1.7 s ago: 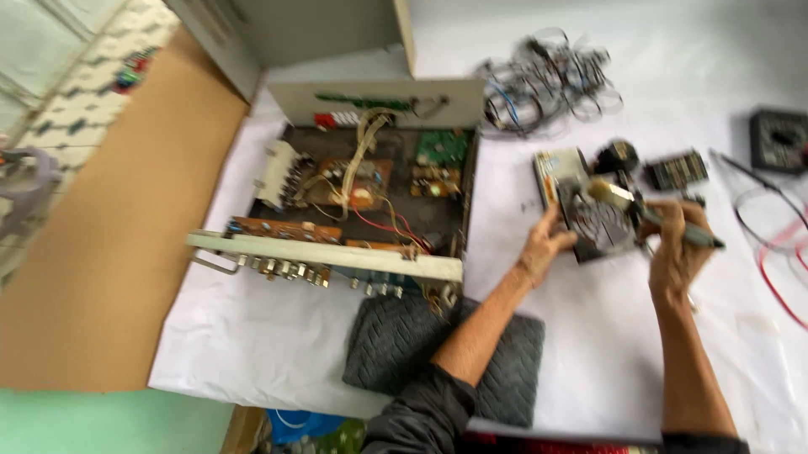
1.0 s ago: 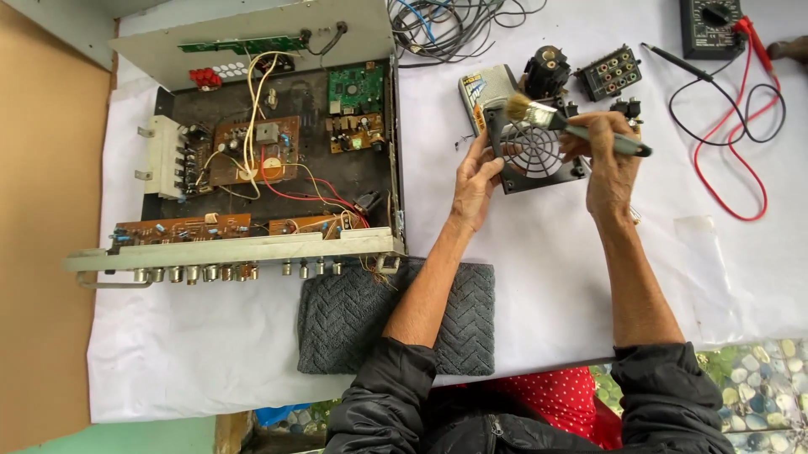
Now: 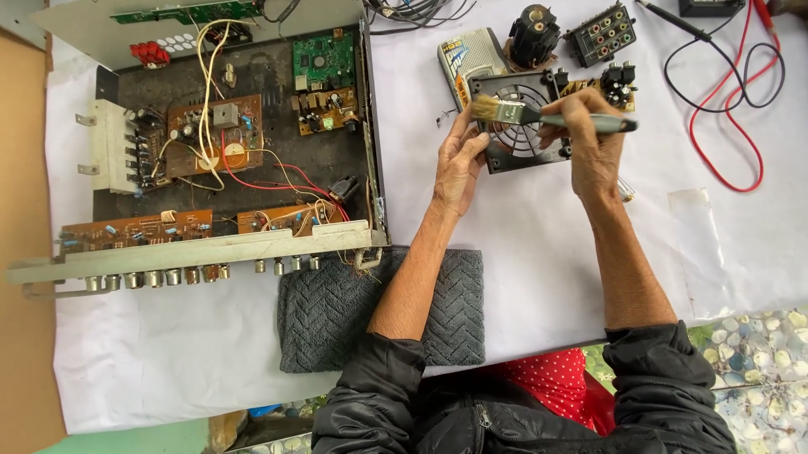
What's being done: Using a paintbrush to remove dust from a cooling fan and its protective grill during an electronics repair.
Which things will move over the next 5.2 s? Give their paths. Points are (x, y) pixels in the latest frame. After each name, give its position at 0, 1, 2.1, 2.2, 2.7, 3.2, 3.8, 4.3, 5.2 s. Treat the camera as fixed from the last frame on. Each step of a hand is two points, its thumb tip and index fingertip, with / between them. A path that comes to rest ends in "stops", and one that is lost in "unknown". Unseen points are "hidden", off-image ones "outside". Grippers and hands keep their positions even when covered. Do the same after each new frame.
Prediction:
black square fan grill: (519, 121) (518, 128) (515, 123) (516, 123) (513, 105) (514, 100) (517, 98) (515, 104) (517, 105)
paintbrush with dark handle: (550, 119) (591, 99) (587, 108) (587, 109) (593, 125) (580, 122) (580, 117) (571, 132) (560, 134)
right hand: (566, 97)/(548, 109) (609, 83)/(589, 93) (597, 90)/(585, 111) (598, 94)/(589, 117) (612, 99)/(581, 131) (602, 89)/(571, 119) (546, 124)/(552, 118) (536, 143)/(540, 133) (536, 143)/(536, 139)

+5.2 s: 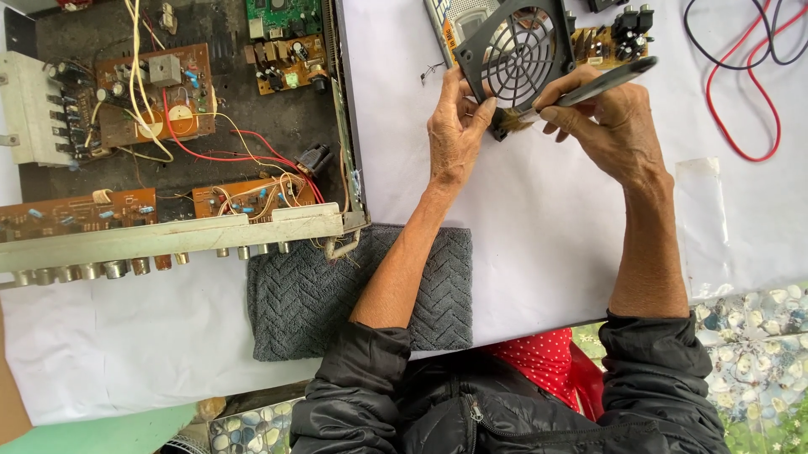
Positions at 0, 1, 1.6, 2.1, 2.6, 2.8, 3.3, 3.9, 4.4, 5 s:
paintbrush with dark handle: (568, 98) (575, 87) (608, 67) (622, 67) (612, 75) (617, 72) (618, 68) (617, 73) (602, 78) (614, 71)
right hand: (539, 108)/(539, 104) (540, 88)/(543, 93) (578, 61)/(579, 65) (593, 54)/(593, 54) (580, 67)/(574, 69) (585, 67)/(579, 69) (585, 60)/(588, 57) (592, 71)/(589, 63) (572, 79)/(573, 84) (582, 76)/(586, 78)

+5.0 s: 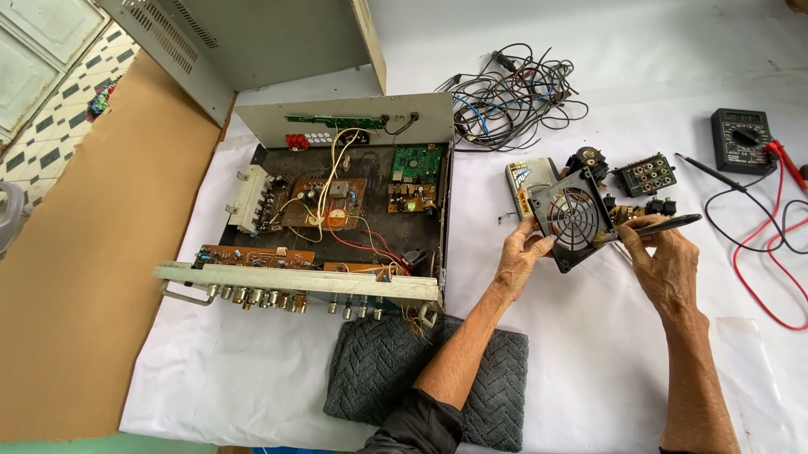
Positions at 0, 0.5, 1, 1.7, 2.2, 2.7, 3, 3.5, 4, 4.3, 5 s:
black square fan grill: (573, 219) (575, 219) (586, 230) (583, 227) (580, 223) (578, 223) (576, 224) (579, 226) stops
paintbrush with dark handle: (646, 230) (622, 230) (631, 226) (630, 229) (625, 231) (627, 233) (621, 234) (618, 236) (628, 235) (640, 233) (636, 235)
right hand: (622, 230)/(626, 232) (601, 230)/(602, 237) (611, 220)/(608, 225) (612, 221)/(608, 220) (601, 222)/(598, 221) (605, 221)/(600, 217) (599, 225)/(595, 221) (595, 226)/(591, 222) (606, 226)/(603, 218) (615, 221)/(609, 222) (613, 219)/(617, 220)

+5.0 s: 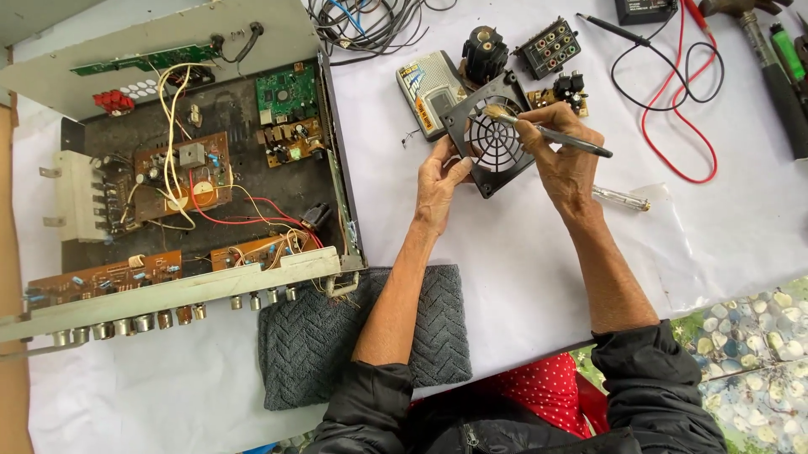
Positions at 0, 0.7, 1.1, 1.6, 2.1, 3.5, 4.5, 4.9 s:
paintbrush with dark handle: (545, 131) (552, 130) (563, 126) (564, 128) (572, 124) (585, 117) (571, 123) (568, 128)
right hand: (519, 119)/(524, 118) (529, 114)/(529, 119) (538, 111)/(531, 120) (546, 117)/(543, 132) (555, 113)/(551, 128) (570, 106)/(568, 125) (553, 111)/(551, 123) (560, 119)/(565, 134)

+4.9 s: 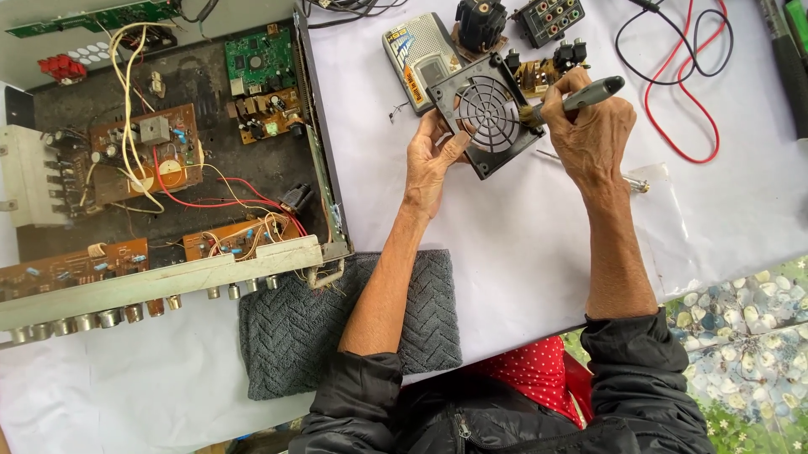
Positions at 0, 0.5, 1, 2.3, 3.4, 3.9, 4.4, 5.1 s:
black square fan grill: (485, 115) (484, 114) (483, 110) (477, 106) (477, 107) (477, 109) (479, 96) (524, 86)
paintbrush with dark handle: (569, 102) (575, 100) (579, 100) (568, 104) (559, 110) (541, 115) (491, 139) (619, 92)
left hand: (466, 134)/(455, 102) (465, 134)/(456, 103) (464, 133)/(452, 103) (459, 130)/(445, 101) (458, 130)/(445, 102) (455, 130)/(446, 101) (443, 126)/(457, 93) (452, 132)/(454, 99)
right hand: (561, 92)/(566, 109) (560, 86)/(564, 107) (558, 89)/(564, 111) (550, 85)/(552, 105) (534, 92)/(528, 109) (516, 98)/(507, 87) (476, 140)/(472, 117) (592, 80)/(611, 72)

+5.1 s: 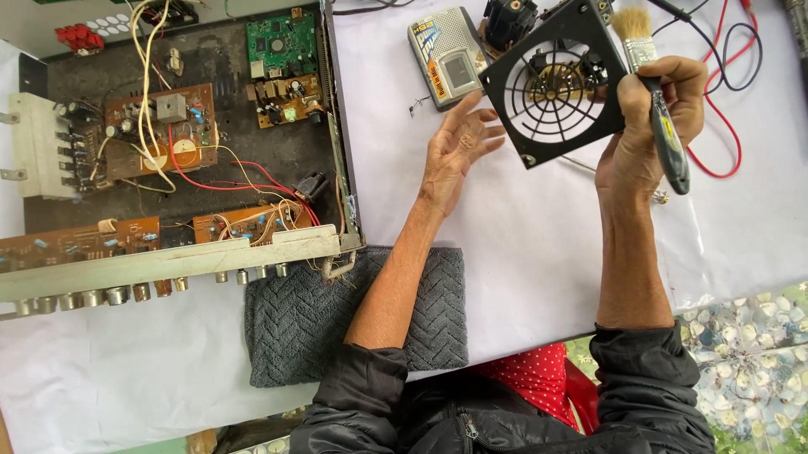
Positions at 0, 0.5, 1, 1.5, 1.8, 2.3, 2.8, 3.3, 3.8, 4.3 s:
black square fan grill: (555, 86) (529, 98) (525, 105) (513, 115) (514, 118) (518, 121) stops
paintbrush with dark handle: (654, 98) (616, 98) (610, 99) (621, 102) (576, 113) (594, 108) (593, 108) (580, 111) (570, 114) (571, 111)
left hand: (476, 129)/(480, 95) (487, 129)/(484, 104) (471, 121)/(486, 96) (471, 123)/(477, 104) (476, 125)/(481, 106) (481, 127)/(486, 105) (488, 132)/(485, 104) (493, 136)/(488, 107) stops
right hand: (627, 84)/(648, 77) (589, 89)/(605, 76) (585, 94)/(594, 79) (602, 79)/(584, 106) (541, 102)/(536, 128) (566, 93)/(558, 108) (567, 89)/(556, 93) (550, 95)/(545, 95) (541, 101)/(538, 96) (550, 95)/(545, 91)

